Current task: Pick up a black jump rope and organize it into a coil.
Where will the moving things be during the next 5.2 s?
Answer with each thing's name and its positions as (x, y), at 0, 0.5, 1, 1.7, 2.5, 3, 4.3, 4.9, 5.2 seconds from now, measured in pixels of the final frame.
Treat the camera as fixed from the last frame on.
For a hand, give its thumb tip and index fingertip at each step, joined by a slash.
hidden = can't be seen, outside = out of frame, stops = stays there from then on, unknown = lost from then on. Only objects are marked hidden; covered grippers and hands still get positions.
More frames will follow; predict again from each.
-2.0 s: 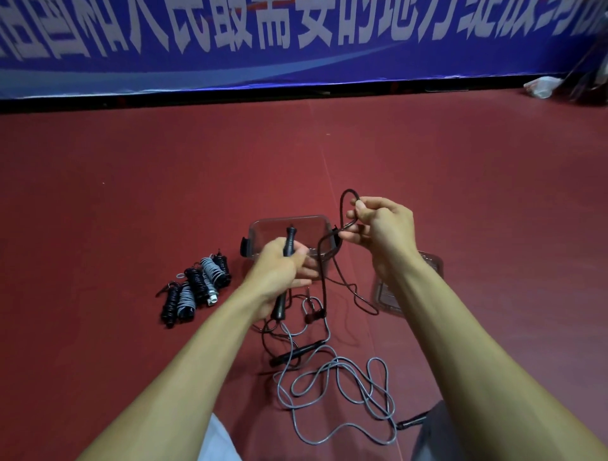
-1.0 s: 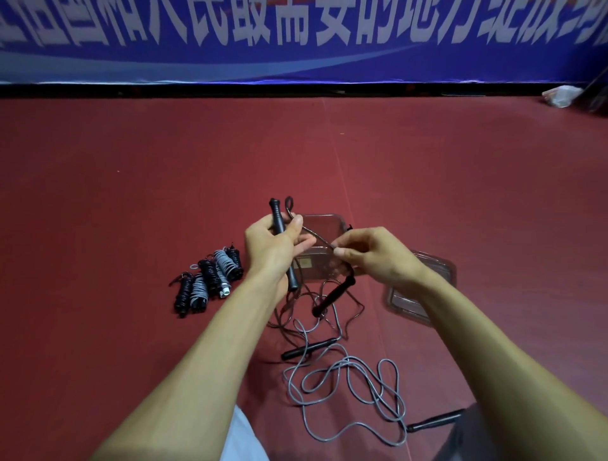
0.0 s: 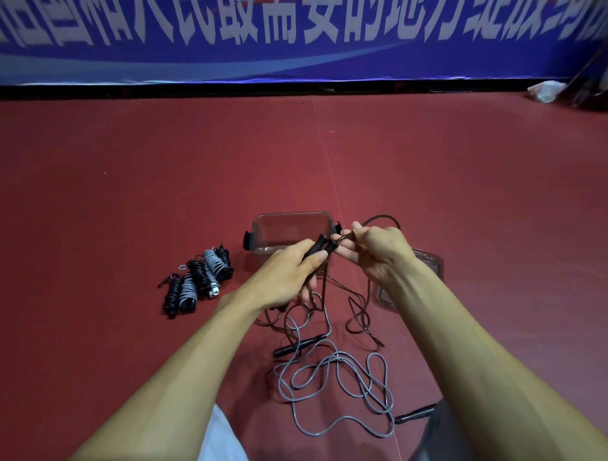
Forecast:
black jump rope: (321, 251) (320, 250) (317, 249) (332, 231) (239, 213) (275, 241) (281, 238) (319, 272) (330, 267)
left hand: (325, 252)/(319, 267) (324, 260)/(310, 262) (306, 264)/(303, 265) (337, 235)/(325, 254) (245, 201)/(255, 213) (286, 237)/(269, 264) (252, 229)/(259, 234) (334, 255)/(289, 283) (335, 286)/(317, 289)
right hand: (350, 228)/(347, 229) (324, 208)/(326, 248) (327, 226)/(327, 248) (370, 175)/(365, 206) (291, 278)/(311, 295) (317, 257)/(318, 254) (291, 272)/(294, 271) (319, 258)/(341, 244) (327, 243)/(336, 230)

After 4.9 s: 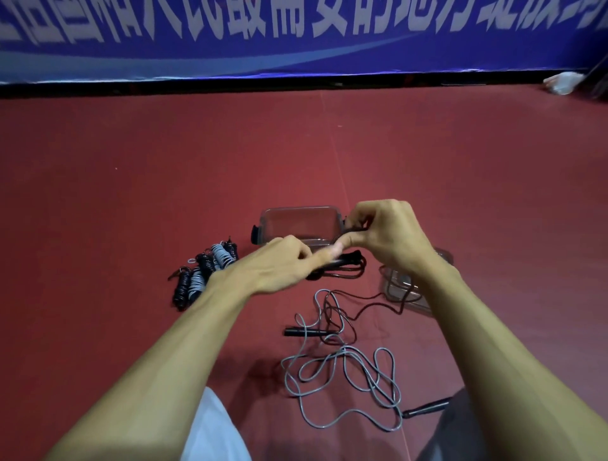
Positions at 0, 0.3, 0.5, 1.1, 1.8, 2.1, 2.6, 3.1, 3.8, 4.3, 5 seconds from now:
black jump rope: (328, 264) (338, 259) (332, 240) (281, 205) (304, 235) (320, 255) (320, 224) (291, 228) (298, 253) (323, 280) (285, 232)
left hand: (343, 247)/(297, 275) (344, 278)/(326, 280) (324, 262)/(328, 269) (289, 213)/(281, 205) (317, 248)/(304, 243) (348, 275)/(316, 269) (327, 235)/(330, 229) (294, 241)/(296, 220) (292, 269)/(284, 249) (331, 295)/(311, 293) (285, 231)/(289, 239)
right hand: (328, 249)/(350, 236) (336, 235)/(346, 222) (342, 215)/(347, 215) (334, 270)/(341, 274) (344, 209)/(338, 209) (336, 212)/(342, 209) (343, 216)/(354, 240) (319, 275)/(331, 271) (322, 254)/(321, 268) (338, 243)/(342, 235) (317, 227)/(334, 264)

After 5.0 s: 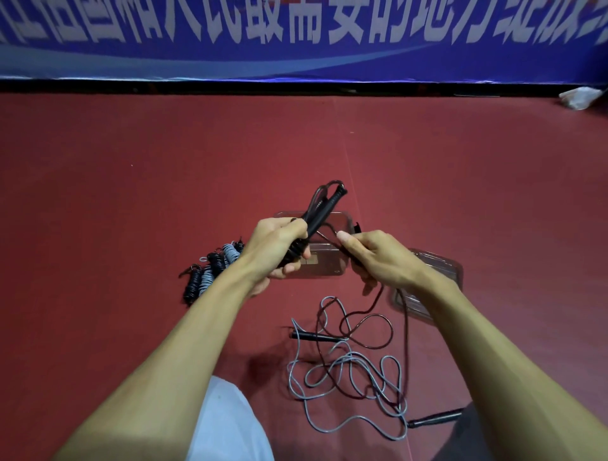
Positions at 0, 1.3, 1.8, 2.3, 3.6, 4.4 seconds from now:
black jump rope: (304, 236) (344, 287) (345, 269) (318, 240) (344, 256) (315, 247)
left hand: (304, 235)/(307, 243) (369, 307)/(353, 288) (374, 286)/(352, 288) (321, 242)/(325, 220) (358, 266)/(353, 269) (325, 260)/(323, 245)
right hand: (335, 233)/(351, 269) (335, 264)/(346, 250) (347, 240)/(353, 242) (343, 260)/(357, 285) (371, 229)/(373, 245) (347, 280)/(357, 290)

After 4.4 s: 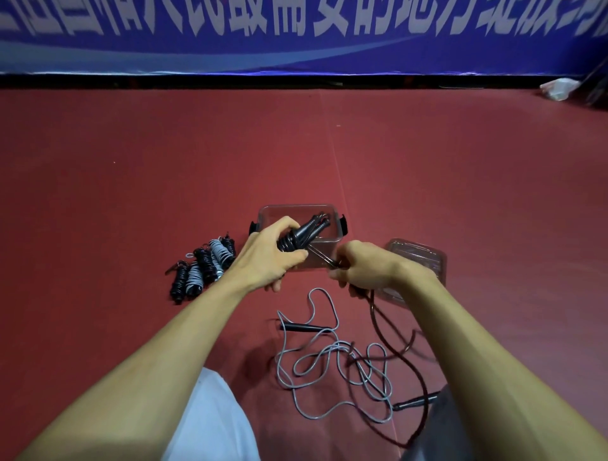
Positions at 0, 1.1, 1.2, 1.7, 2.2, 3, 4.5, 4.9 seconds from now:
black jump rope: (295, 239) (316, 277) (319, 273) (311, 241) (307, 240) (310, 273) (307, 277) (316, 281)
left hand: (306, 250)/(303, 236) (331, 300)/(332, 279) (348, 296)/(340, 276) (329, 240)/(323, 222) (321, 252)/(311, 240) (340, 294)/(328, 264) (313, 291)/(311, 273) (344, 306)/(327, 287)
right hand: (328, 270)/(338, 279) (324, 262)/(336, 232) (327, 258)/(339, 228) (332, 231)/(339, 258) (347, 273)/(356, 275) (323, 256)/(321, 255) (341, 277)/(328, 286) (327, 262)/(324, 255)

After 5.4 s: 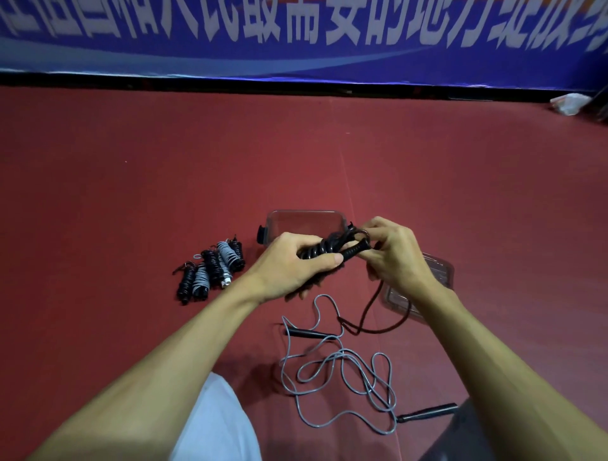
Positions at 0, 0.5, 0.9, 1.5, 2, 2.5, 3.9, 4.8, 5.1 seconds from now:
black jump rope: (319, 255) (301, 245) (306, 242) (331, 288) (327, 252) (307, 240) (334, 247) (321, 253) (332, 257)
left hand: (340, 255)/(330, 268) (314, 222)/(317, 200) (324, 248)/(311, 237) (358, 314)/(341, 287) (351, 256)/(348, 224) (329, 244)/(317, 234) (355, 242)/(352, 203) (337, 210)/(342, 229) (343, 210)/(356, 232)
right hand: (345, 246)/(349, 252) (331, 246)/(337, 253) (343, 267)/(347, 273) (334, 279)/(348, 263) (360, 250)/(346, 254) (344, 265)/(355, 278) (363, 228)/(355, 245) (346, 223)/(368, 204) (359, 206)/(368, 188)

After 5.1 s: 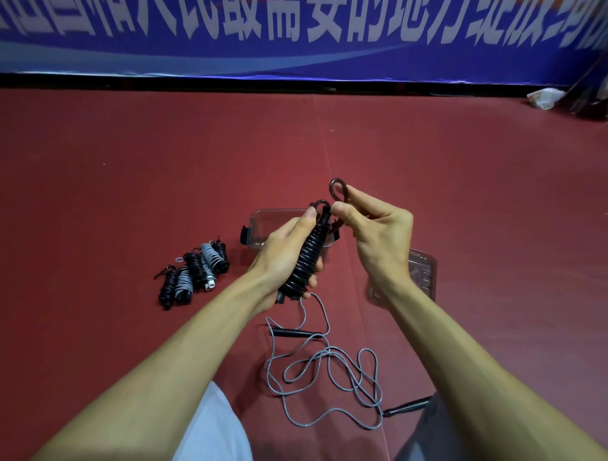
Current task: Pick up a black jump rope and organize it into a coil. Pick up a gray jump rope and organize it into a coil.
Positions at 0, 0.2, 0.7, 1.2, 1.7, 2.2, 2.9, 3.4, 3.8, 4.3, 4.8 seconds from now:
black jump rope: (307, 256) (306, 257) (301, 237) (304, 236) (307, 243) (313, 256) (268, 241) (233, 251) (228, 256) (239, 269) (233, 276)
left hand: (316, 207)/(331, 229) (311, 208)/(326, 231) (319, 224)/(319, 217) (321, 238)/(317, 214) (323, 248)/(313, 225) (328, 262)/(317, 241) (290, 243)/(279, 237) (245, 265)/(234, 254) (237, 260)/(234, 263) (236, 271)/(226, 263) (283, 299)/(290, 298)
right hand: (332, 203)/(341, 184) (340, 200)/(340, 186) (326, 224)/(330, 214) (327, 221)/(330, 221) (322, 237)/(329, 226) (329, 234)/(333, 241) (302, 199)/(296, 208) (256, 231)/(253, 223) (257, 258)/(253, 252) (270, 282)/(265, 282) (304, 342)/(302, 333)

